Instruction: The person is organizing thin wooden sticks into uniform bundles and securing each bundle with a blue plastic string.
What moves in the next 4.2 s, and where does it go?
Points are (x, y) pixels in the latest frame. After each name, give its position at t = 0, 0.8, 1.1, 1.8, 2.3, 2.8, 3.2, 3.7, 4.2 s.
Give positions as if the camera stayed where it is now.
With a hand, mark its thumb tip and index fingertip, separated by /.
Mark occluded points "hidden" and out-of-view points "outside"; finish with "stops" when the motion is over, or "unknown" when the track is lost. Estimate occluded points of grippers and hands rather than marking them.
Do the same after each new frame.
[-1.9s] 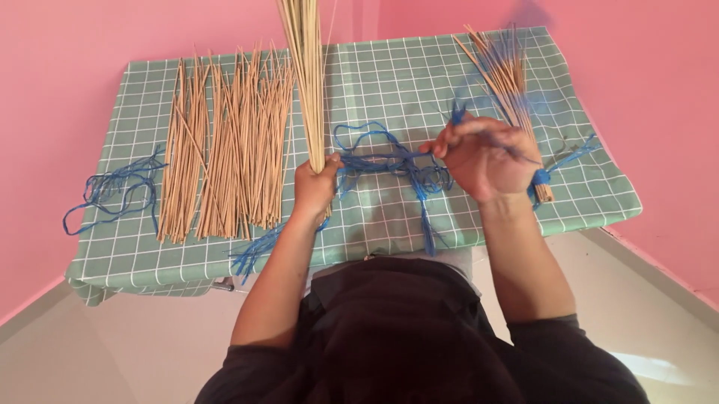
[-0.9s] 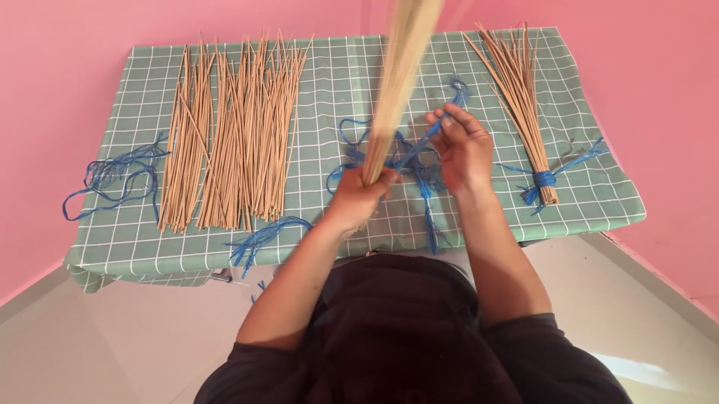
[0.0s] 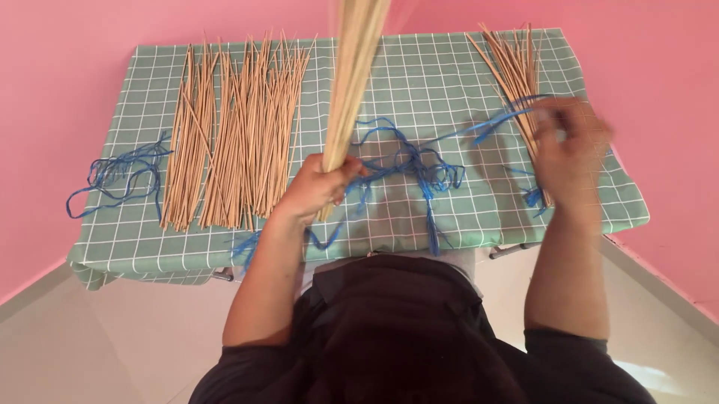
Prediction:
bundle of thin wooden sticks: (348, 90) (257, 81) (291, 88) (266, 90) (310, 86) (301, 93) (271, 141) (266, 163) (297, 189)
blue plastic string: (388, 160) (349, 141) (382, 133) (371, 190) (382, 219) (382, 221) (340, 233) (387, 131) (412, 134)
left hand: (359, 167)/(357, 172) (297, 122)/(306, 130) (321, 139)/(329, 144) (302, 108)/(320, 139) (367, 136)/(394, 132) (392, 160)/(381, 151) (376, 164)/(377, 164) (369, 155)/(360, 162) (388, 191)/(394, 158)
right hand: (545, 113)/(537, 109) (504, 193)/(492, 207) (502, 115)/(504, 92) (385, 149)/(377, 147) (362, 190)/(366, 182) (366, 182)/(380, 183) (380, 198)/(390, 197) (459, 152)/(440, 141) (425, 139)/(422, 129)

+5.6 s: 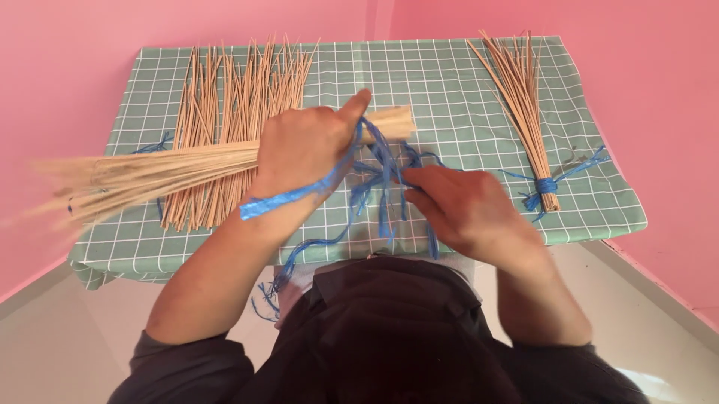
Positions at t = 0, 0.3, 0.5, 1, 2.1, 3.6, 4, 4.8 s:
bundle of thin wooden sticks: (230, 158) (247, 145) (258, 152) (230, 128) (302, 91) (228, 94) (268, 105) (264, 137)
blue plastic string: (373, 140) (408, 167) (407, 169) (378, 128) (412, 177) (398, 118) (428, 184) (433, 202)
left hand: (332, 141)/(363, 94) (379, 161)/(380, 155) (374, 161)/(381, 166) (356, 115)/(353, 125) (367, 144)/(377, 159) (358, 99)/(353, 107) (386, 162)/(386, 181) (390, 167)/(401, 150)
right hand: (412, 195)/(407, 180) (424, 152)/(425, 147) (410, 143)/(413, 142) (374, 180)/(371, 171) (425, 116)/(427, 114) (391, 217)/(379, 214) (461, 90)/(459, 101) (450, 129)/(436, 132)

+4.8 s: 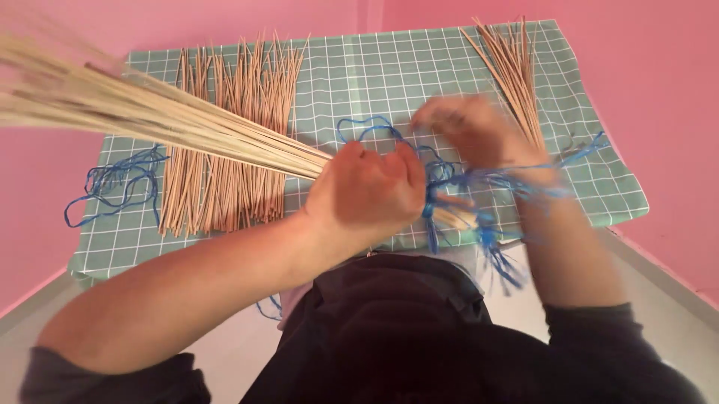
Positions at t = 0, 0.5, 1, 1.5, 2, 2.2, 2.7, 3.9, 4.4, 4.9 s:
bundle of thin wooden sticks: (253, 141) (220, 131) (246, 155) (247, 162) (246, 158) (260, 167) (251, 167) (318, 220) (349, 242) (368, 245)
blue plastic string: (429, 200) (388, 196) (421, 210) (403, 152) (420, 201) (446, 205) (425, 241) (401, 155) (389, 170) (402, 180)
left hand: (383, 166)/(394, 149) (337, 169)/(343, 185) (361, 192)/(378, 194) (378, 158)/(371, 160) (379, 192)/(383, 201) (399, 189)/(397, 194) (379, 224)/(384, 234) (398, 169)/(388, 153) (408, 177)/(404, 147) (384, 151)/(397, 149)
right hand: (444, 124)/(430, 127) (486, 196)/(452, 213) (394, 159)/(385, 163) (392, 212)/(390, 220) (482, 172)/(470, 183) (438, 163)/(429, 170) (450, 183)/(440, 196) (418, 159)/(414, 175) (414, 168)/(405, 177) (408, 176)/(410, 183)

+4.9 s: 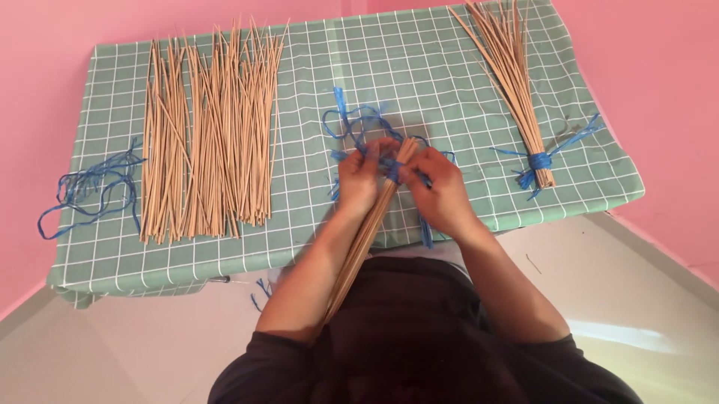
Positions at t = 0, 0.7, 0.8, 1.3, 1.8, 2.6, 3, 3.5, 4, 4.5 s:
blue plastic string: (394, 172) (390, 167) (391, 169) (380, 161) (381, 162) (391, 161) (383, 164) stops
left hand: (374, 141)/(388, 138) (343, 143)/(360, 152) (354, 144)/(367, 145) (362, 144)/(362, 137) (373, 160)/(382, 142) (390, 161)/(377, 135) (389, 152)/(387, 149) (390, 150)/(390, 152) (386, 149)/(388, 151) (391, 161)/(387, 152)
right hand: (400, 168)/(402, 175) (431, 157)/(396, 157) (408, 167)/(395, 154) (390, 152)/(387, 139) (385, 154)/(380, 149) (391, 161)/(409, 122) (387, 175)/(380, 146) (395, 146)/(389, 150) (386, 137)/(380, 146) (395, 137)/(389, 147)

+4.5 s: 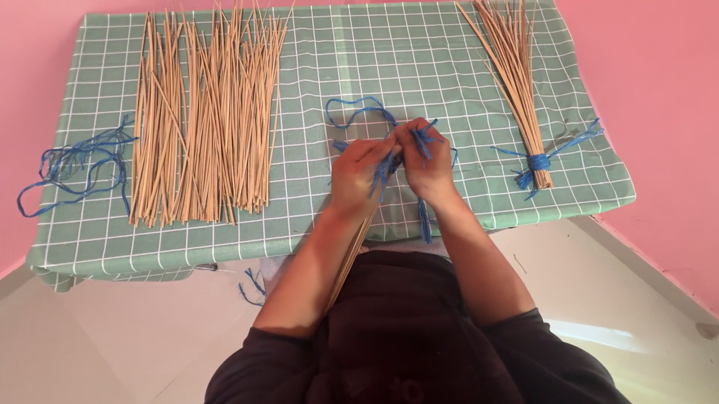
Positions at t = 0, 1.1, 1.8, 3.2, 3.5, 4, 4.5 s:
bundle of thin wooden sticks: (358, 236) (358, 235) (359, 237) (355, 230) (350, 245) (402, 44) (357, 49)
blue plastic string: (393, 157) (393, 161) (400, 167) (391, 160) (414, 165) (428, 153) (381, 172)
left hand: (400, 152)/(397, 142) (390, 144)/(392, 161) (401, 150)/(399, 162) (375, 137)/(380, 149) (403, 166)/(395, 139) (348, 175)/(323, 142) (378, 111)/(390, 117)
right hand: (403, 128)/(396, 138) (391, 162)/(396, 154) (404, 183)/(410, 183) (436, 168)/(434, 140) (434, 154)/(419, 140) (416, 165)/(416, 174) (370, 184)/(378, 207)

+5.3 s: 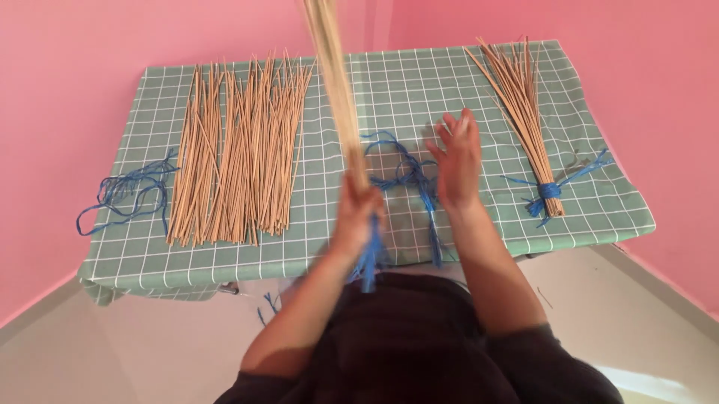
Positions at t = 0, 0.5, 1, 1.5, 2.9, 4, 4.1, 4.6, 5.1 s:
bundle of thin wooden sticks: (343, 107) (436, 112) (416, 92) (327, 102) (343, 97) (572, 124) (554, 125) stops
blue plastic string: (371, 233) (390, 252) (384, 207) (376, 212) (419, 199) (568, 194) (561, 196) (566, 180) (566, 180)
left hand: (378, 189)/(364, 166) (402, 220)/(403, 210) (377, 180)/(378, 172) (330, 100)/(349, 109) (264, 94)/(303, 71) (315, 202)/(317, 191) (315, 203)/(316, 191) (316, 204)/(317, 191) (332, 211)/(329, 194)
right hand: (461, 123)/(459, 109) (408, 125)/(410, 124) (389, 152)/(384, 149) (355, 182)/(360, 177) (401, 199)/(397, 177) (576, 176)/(583, 160) (569, 171)/(572, 161) (596, 182)/(588, 176) (398, 219)/(394, 190)

